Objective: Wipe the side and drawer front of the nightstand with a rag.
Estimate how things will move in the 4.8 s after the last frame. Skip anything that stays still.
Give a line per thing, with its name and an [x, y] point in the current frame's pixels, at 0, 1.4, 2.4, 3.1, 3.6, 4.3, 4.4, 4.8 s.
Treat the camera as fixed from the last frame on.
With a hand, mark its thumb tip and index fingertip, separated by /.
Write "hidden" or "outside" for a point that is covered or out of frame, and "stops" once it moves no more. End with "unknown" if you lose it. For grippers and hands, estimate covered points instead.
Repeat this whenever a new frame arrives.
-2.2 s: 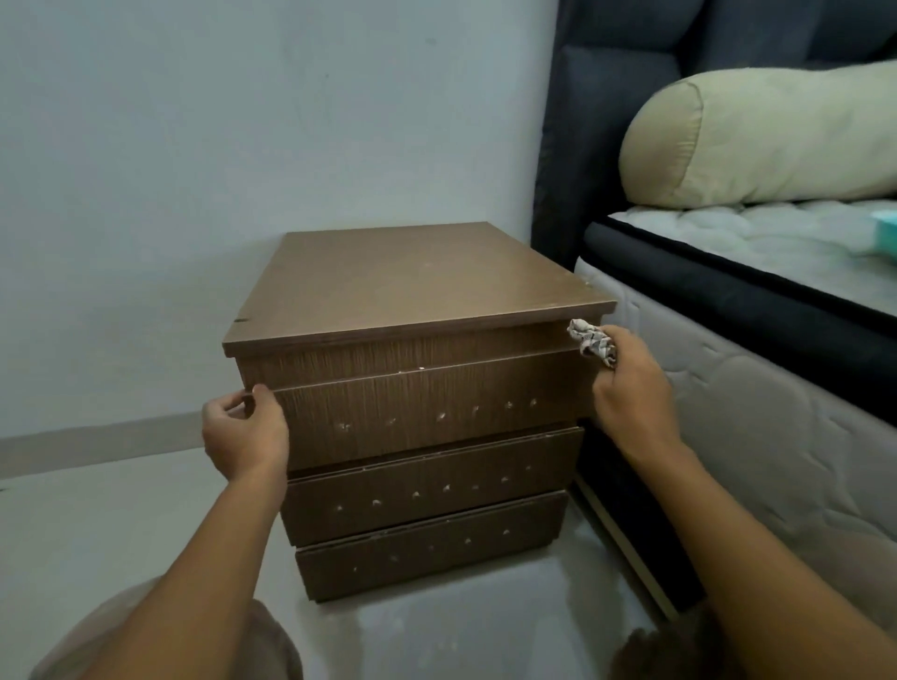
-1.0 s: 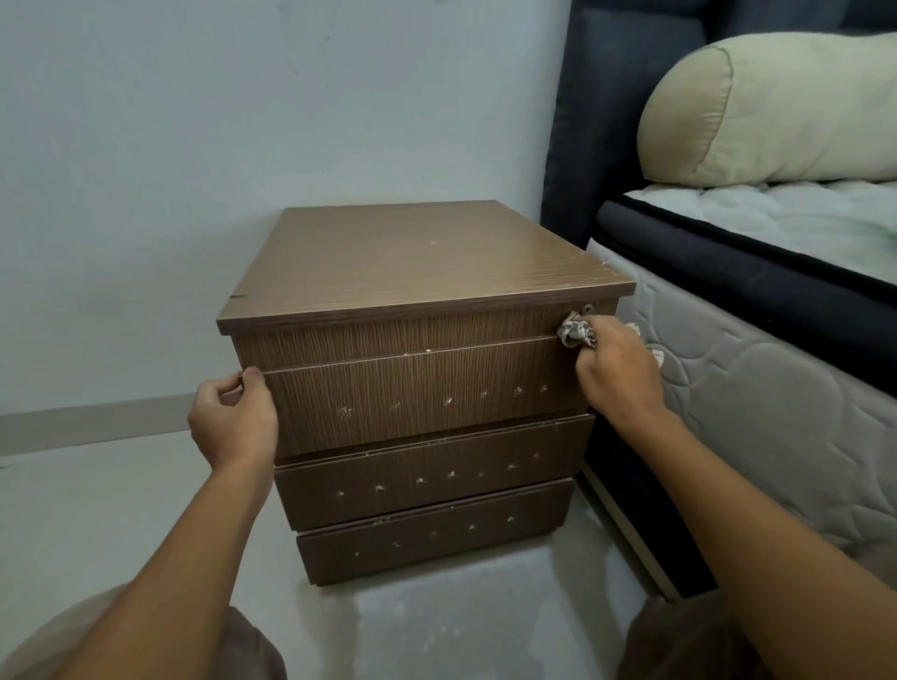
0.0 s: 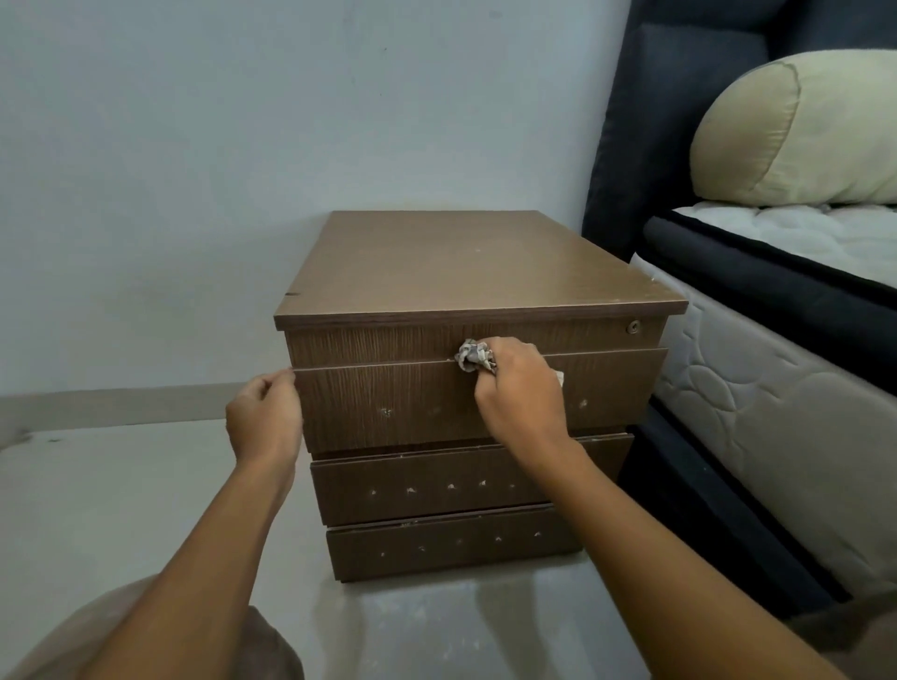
white checkered rag: [478, 356] [321, 387] [591, 286] [621, 410] [639, 413] [543, 406] [524, 410] [452, 420]
left hand: [283, 371]/[300, 370] [253, 381]/[278, 380] [320, 374]/[301, 384] [303, 391]/[306, 389] [298, 422]/[314, 433] [294, 419]/[313, 415] stops
right hand: [490, 364]/[478, 359] [336, 395]/[308, 359] [604, 287]/[596, 308] [636, 400]/[630, 383] [641, 413]/[665, 395] [515, 419]/[564, 390] [498, 425]/[544, 392] [426, 447]/[471, 403]

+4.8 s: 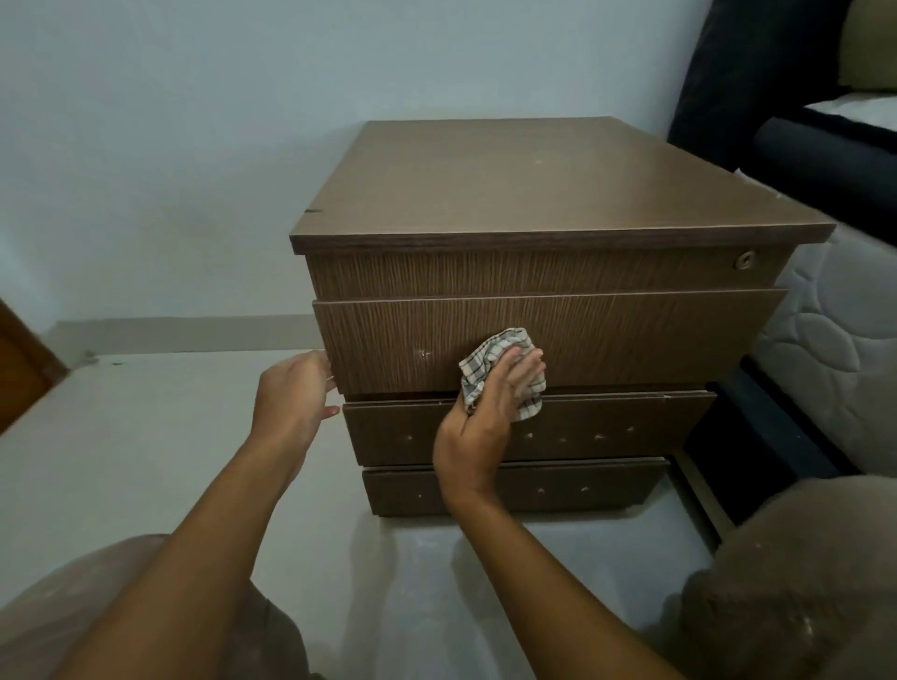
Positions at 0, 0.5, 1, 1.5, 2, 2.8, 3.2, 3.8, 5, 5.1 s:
white checkered rag: [499, 367] [372, 382] [332, 436] [329, 436] [358, 446] [614, 433] [738, 404] [726, 396] [654, 412] [630, 413]
brown wooden drawer: [527, 429] [527, 429] [527, 429] [527, 429] [527, 429] [527, 429] [530, 435] [529, 439] [530, 449] [529, 451]
left hand: [323, 355]/[336, 350] [289, 342]/[328, 345] [288, 329]/[327, 332] [280, 330]/[321, 333] [302, 348]/[328, 348] [363, 402]/[363, 412] [364, 395]/[350, 411] [360, 395]/[336, 414] [358, 405]/[351, 418] [353, 408]/[350, 419]
right hand: [468, 395]/[523, 348] [364, 424]/[382, 352] [359, 472]/[340, 404] [362, 461]/[313, 411] [391, 468]/[350, 421] [621, 423]/[619, 403] [751, 442]/[743, 393] [749, 431]/[739, 382] [634, 434]/[618, 398] [611, 438]/[595, 398]

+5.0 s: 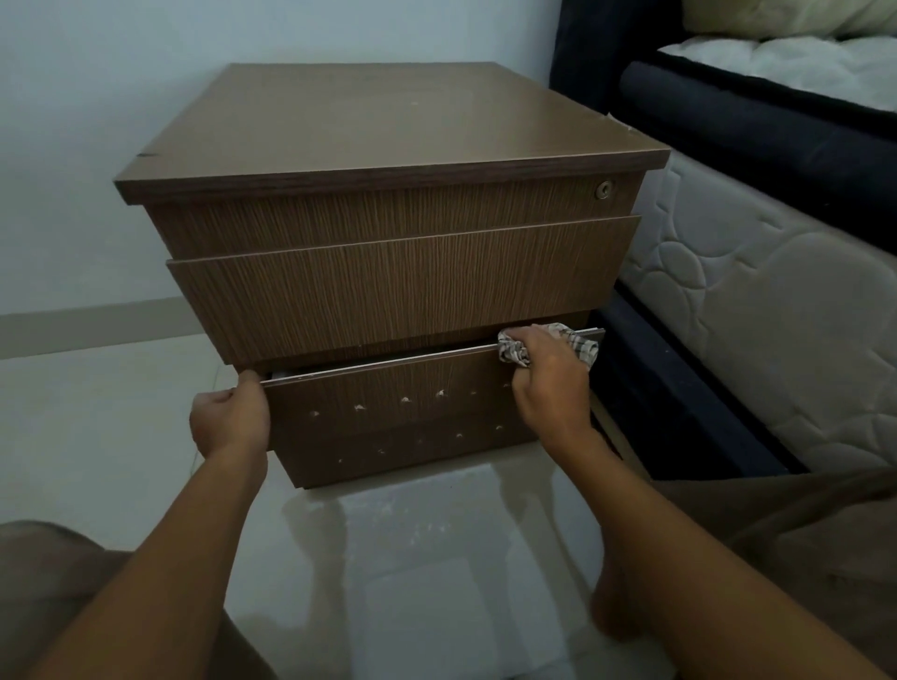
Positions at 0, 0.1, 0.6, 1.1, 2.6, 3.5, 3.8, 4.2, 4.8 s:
white checkered rag: [544, 342] [523, 346] [384, 370] [261, 390] [332, 457] [574, 390] [598, 376] [564, 360] [510, 366]
brown wooden drawer: [433, 391] [431, 393] [428, 384] [419, 383] [432, 382] [424, 376] stops
left hand: [251, 374]/[247, 389] [246, 378]/[245, 390] [206, 398]/[239, 393] [159, 394]/[230, 393] [246, 399]/[242, 395] [264, 401]/[250, 382] [270, 411]/[253, 389] stops
right hand: [529, 365]/[512, 334] [509, 371]/[492, 337] [370, 399]/[350, 358] [260, 429]/[217, 389] [323, 443]/[318, 437] [580, 388]/[595, 372] [603, 379]/[622, 367] [547, 378]/[588, 347] [490, 399]/[521, 351]

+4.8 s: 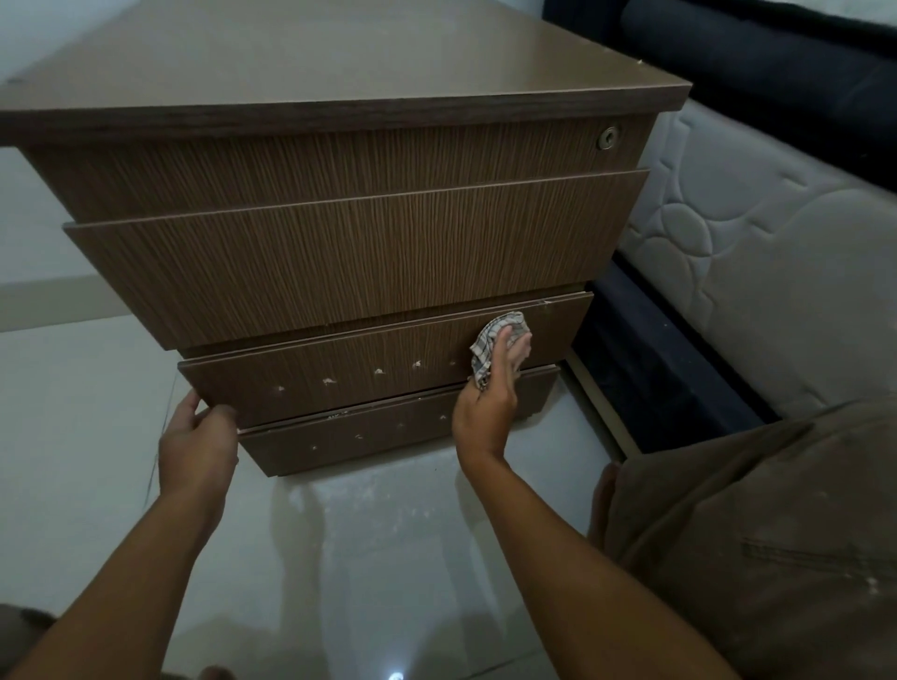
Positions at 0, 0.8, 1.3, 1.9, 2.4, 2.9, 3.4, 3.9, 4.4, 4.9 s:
white checkered rag: [498, 345] [399, 374] [302, 402] [249, 464] [319, 404] [348, 370] [321, 372] [219, 393] [339, 375] [313, 436]
left hand: [226, 408]/[202, 378] [185, 400]/[198, 370] [158, 392]/[193, 364] [156, 395]/[196, 369] [175, 369]/[185, 347] [179, 383]/[189, 352] [176, 379]/[197, 346] [174, 401]/[206, 364] [172, 376]/[195, 354] [184, 401]/[194, 376]
right hand: [476, 381]/[509, 328] [383, 408]/[407, 355] [298, 448]/[297, 380] [258, 460]/[249, 422] [338, 381]/[341, 364] [368, 352]/[358, 364] [332, 344]/[339, 339] [237, 356]/[230, 379] [367, 342]/[366, 359] [298, 427]/[312, 405]

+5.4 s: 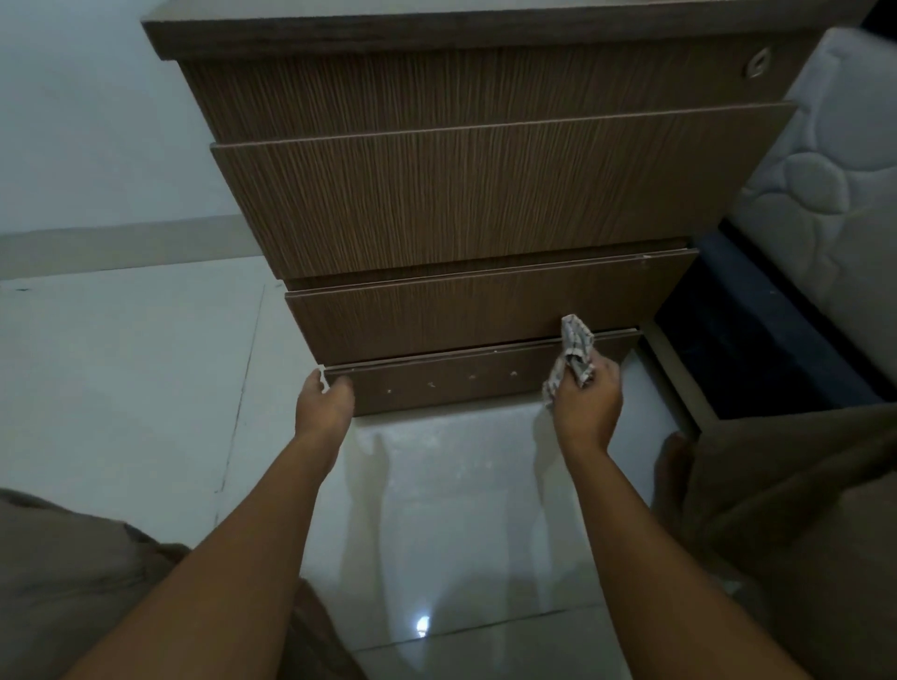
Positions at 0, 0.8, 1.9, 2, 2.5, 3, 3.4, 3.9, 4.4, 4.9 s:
white checkered rag: [572, 353] [643, 352] [525, 370] [501, 371] [346, 398] [344, 395] [396, 420] [467, 430] [570, 419] [636, 383]
left hand: [341, 374]/[317, 367] [332, 367]/[327, 373] [317, 399]/[327, 396] [309, 401]/[326, 395] [277, 409]/[330, 394] [269, 415]/[329, 397] [312, 412]/[337, 401] [334, 394]/[345, 385] [349, 388]/[353, 380] [359, 386]/[342, 370]
right hand: [562, 365]/[574, 349] [631, 366]/[645, 339] [521, 389]/[520, 349] [499, 391]/[499, 352] [359, 415]/[337, 365] [363, 411]/[345, 365] [400, 400]/[390, 400] [469, 416]/[465, 408] [585, 411]/[589, 404] [651, 389]/[665, 384]

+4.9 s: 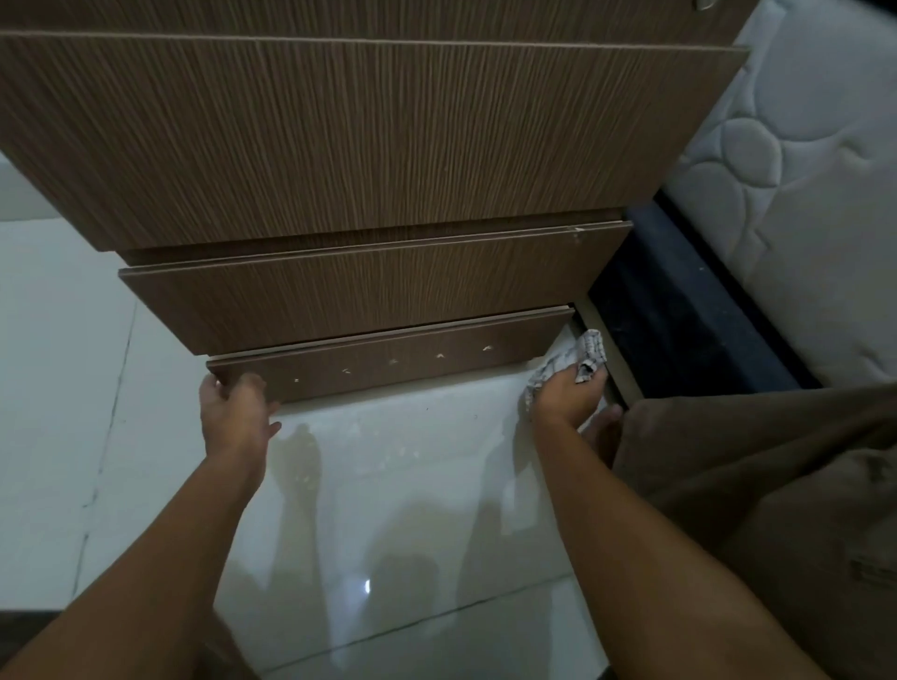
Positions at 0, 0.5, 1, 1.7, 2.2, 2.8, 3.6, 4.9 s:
white checkered rag: [568, 363] [511, 352] [425, 367] [303, 392] [230, 467] [242, 421] [185, 397] outside
left hand: [252, 379]/[233, 359] [248, 388]/[225, 361] [235, 405]/[222, 370] [193, 391]/[214, 365] [185, 393]/[215, 368] [171, 395]/[201, 373] [138, 393]/[163, 395] outside
right hand: [582, 370]/[597, 364] [499, 359]/[534, 337] [403, 388]/[438, 354] [282, 424]/[307, 386] [236, 459]/[211, 443] [257, 415]/[254, 407] [192, 366]/[150, 351] outside

